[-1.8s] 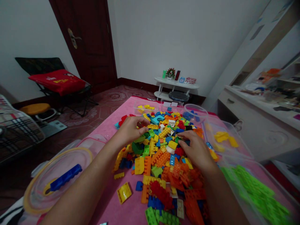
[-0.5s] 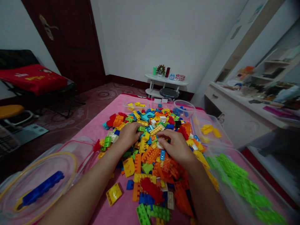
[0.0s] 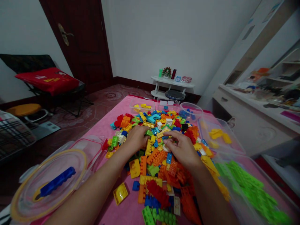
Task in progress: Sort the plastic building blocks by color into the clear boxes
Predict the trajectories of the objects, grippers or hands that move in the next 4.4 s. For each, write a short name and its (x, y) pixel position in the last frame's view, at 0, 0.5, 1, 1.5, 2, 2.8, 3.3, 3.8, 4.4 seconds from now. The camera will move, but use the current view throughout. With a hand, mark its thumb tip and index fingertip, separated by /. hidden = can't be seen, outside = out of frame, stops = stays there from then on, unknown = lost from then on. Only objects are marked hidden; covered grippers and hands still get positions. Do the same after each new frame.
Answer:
light green building blocks: (149, 133) (149, 133) (158, 130) (176, 130) (257, 156) hidden hidden hidden hidden
pile of mixed-color building blocks: (157, 159) (157, 159) (157, 159) (157, 159) (159, 158) (160, 152) (159, 156) (161, 157) (160, 148)
left hand: (149, 137)/(152, 133) (150, 136)/(152, 131) (160, 133)/(158, 128) (173, 146)/(172, 124) (184, 175)/(188, 156) (172, 161)/(178, 143) (167, 134)/(168, 123) (148, 144)/(151, 131) outside/(137, 187)
right hand: (165, 140)/(162, 136) (164, 141)/(160, 137) (161, 142)/(161, 130) (168, 131)/(167, 126) (238, 153)/(243, 146) (176, 188)/(186, 162) (171, 137)/(172, 132) (148, 216)/(148, 183) (155, 174)/(149, 165)

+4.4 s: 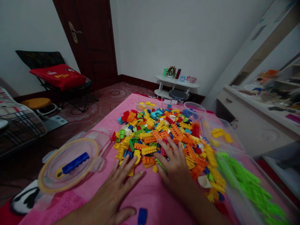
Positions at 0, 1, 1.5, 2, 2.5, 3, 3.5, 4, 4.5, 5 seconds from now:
bunch of orange building blocks: hidden hidden hidden (161, 125) (163, 126) (164, 127) (168, 129) (164, 131) (160, 129) (161, 130)
left hand: (134, 211)/(143, 173) (161, 152)/(170, 134) (164, 144)/(166, 139) (163, 124)/(160, 124) (162, 126)/(162, 124) (162, 124)/(164, 122) (166, 125)/(169, 124) (162, 122)/(167, 123) (162, 123)/(163, 123) (165, 127)/(164, 124)
right hand: (159, 164)/(154, 156) (178, 146)/(173, 126) (181, 144)/(171, 133) (187, 143)/(181, 133) (186, 140)/(182, 132) (181, 145)/(175, 138) (175, 134)/(177, 123) (191, 142)/(187, 135) (183, 153)/(179, 142) (176, 149)/(176, 140)

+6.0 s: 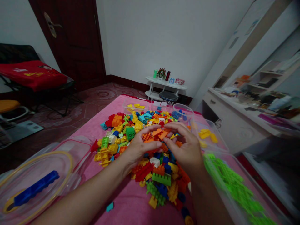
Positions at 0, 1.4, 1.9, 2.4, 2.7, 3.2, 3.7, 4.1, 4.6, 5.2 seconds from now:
bunch of orange building blocks: (156, 135) (126, 132) (84, 156) (155, 131) (167, 132) (171, 133) (173, 106) (152, 98) (156, 100) (161, 116)
left hand: (162, 143)/(160, 126) (139, 136)/(135, 125) (85, 143)/(87, 141) (149, 116)/(160, 119) (151, 118)/(164, 120) (154, 121)/(157, 118) (157, 131)/(159, 122) (153, 130)/(154, 123) (151, 130)/(151, 121) (155, 127)/(144, 115)
right hand: (169, 137)/(164, 128) (161, 139)/(159, 132) (145, 150)/(143, 140) (161, 133)/(159, 123) (177, 127)/(172, 124) (179, 128)/(174, 125) (179, 102)/(174, 100) (156, 94)/(152, 94) (160, 95)/(153, 96) (164, 109)/(156, 113)

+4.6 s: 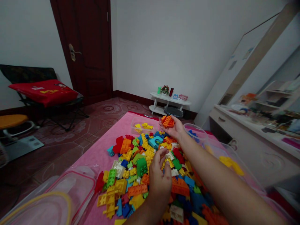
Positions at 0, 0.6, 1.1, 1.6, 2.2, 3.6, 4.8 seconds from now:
bunch of orange building blocks: (167, 122) (176, 143) (169, 154) (164, 158) (162, 158) (164, 162) (176, 167)
left hand: (167, 162)/(166, 150) (173, 161)/(158, 143) (180, 169)/(163, 144) (174, 164)/(164, 146) (173, 161)/(160, 145) (172, 164)/(161, 147) (180, 181)/(174, 150)
right hand: (171, 117)/(163, 118) (179, 135)/(171, 140) (183, 141)/(167, 145) (188, 149)/(169, 151) (177, 114)/(176, 119) (166, 117)/(166, 120) (173, 168)/(168, 155)

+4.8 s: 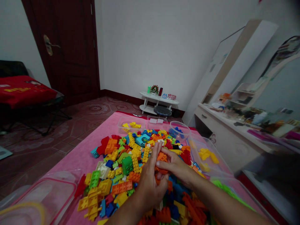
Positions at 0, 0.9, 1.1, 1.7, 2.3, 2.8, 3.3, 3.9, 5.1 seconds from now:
bunch of orange building blocks: (162, 162) (157, 128) stops
bunch of yellow building blocks: hidden hidden hidden hidden hidden (173, 179) (173, 179) (170, 177) (173, 161)
left hand: (163, 174)/(157, 145) (160, 165)/(156, 146) (161, 165)/(160, 149) (166, 188)/(170, 177) (143, 178)/(148, 167) (150, 167)/(146, 162) (146, 170)/(153, 160) (146, 168)/(151, 163) (157, 172)/(159, 156)
right hand: (156, 163)/(153, 151) (169, 118)/(167, 119) (167, 139)/(165, 136) (190, 153)/(186, 151) (187, 169)/(185, 160) (177, 169)/(174, 165) (177, 173)/(169, 162) (170, 187)/(167, 172) (168, 164)/(167, 159)

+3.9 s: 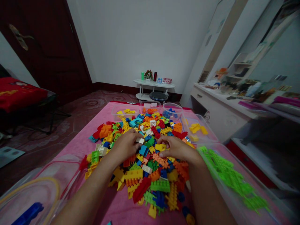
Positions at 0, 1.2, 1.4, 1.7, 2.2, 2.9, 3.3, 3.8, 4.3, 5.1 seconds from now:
bunch of yellow building blocks: (160, 148) (160, 133) (155, 134) (146, 129) (137, 128) (138, 130) (145, 133) (146, 134) (145, 133) (148, 136)
left hand: (139, 143)/(143, 140) (147, 144)/(149, 132) (152, 142)/(151, 129) (148, 137)/(149, 129) (140, 132)/(139, 128) (140, 132)/(140, 130) (141, 127)/(146, 126) (143, 128)/(146, 127) (147, 138)/(146, 123) (146, 133)/(147, 128)
right hand: (160, 155)/(158, 145) (155, 136)/(156, 133) (151, 137)/(150, 134) (156, 133)/(153, 129) (177, 146)/(170, 140) (165, 148)/(162, 141) (155, 137)/(154, 130) (153, 140)/(147, 133) (151, 138)/(152, 127) (152, 140)/(147, 128)

